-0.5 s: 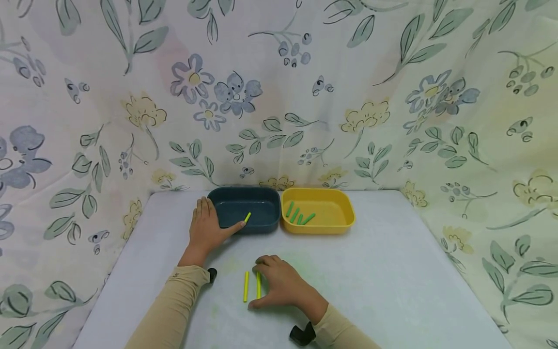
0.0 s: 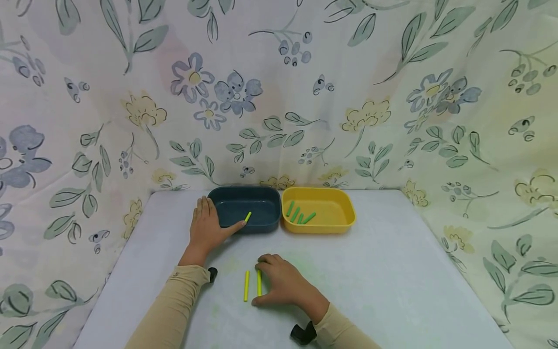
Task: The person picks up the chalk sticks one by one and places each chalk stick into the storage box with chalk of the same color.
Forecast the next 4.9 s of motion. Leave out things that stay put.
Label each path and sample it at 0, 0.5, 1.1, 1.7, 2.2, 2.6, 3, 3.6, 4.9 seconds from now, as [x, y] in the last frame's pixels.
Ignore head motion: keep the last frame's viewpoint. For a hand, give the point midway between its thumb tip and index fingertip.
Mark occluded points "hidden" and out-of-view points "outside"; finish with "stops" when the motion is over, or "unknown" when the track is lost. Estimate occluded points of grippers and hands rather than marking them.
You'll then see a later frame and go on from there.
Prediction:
yellow chalk stick: [259, 283] [260, 284] [259, 273] [262, 258] [266, 241] [269, 233] [269, 226] [271, 220] [261, 218]
right hand: [252, 286] [255, 288] [255, 276] [258, 260] [262, 243] [265, 235] [266, 228] [268, 220] [267, 215]

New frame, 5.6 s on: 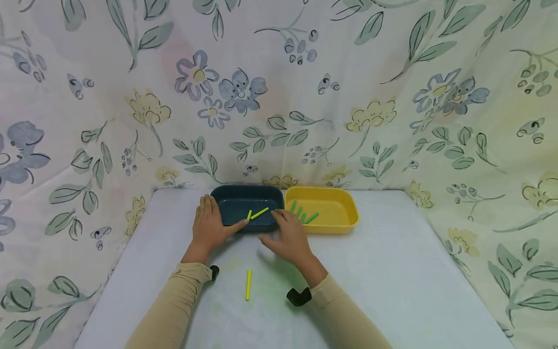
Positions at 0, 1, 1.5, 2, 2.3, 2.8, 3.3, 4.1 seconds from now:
yellow chalk stick: [248, 285] [248, 285] [248, 285] [247, 282] [250, 273] [257, 240] [266, 219] [269, 222]
right hand: [264, 226] [244, 284] [246, 289] [245, 287] [247, 276] [256, 241] [265, 220] [268, 216]

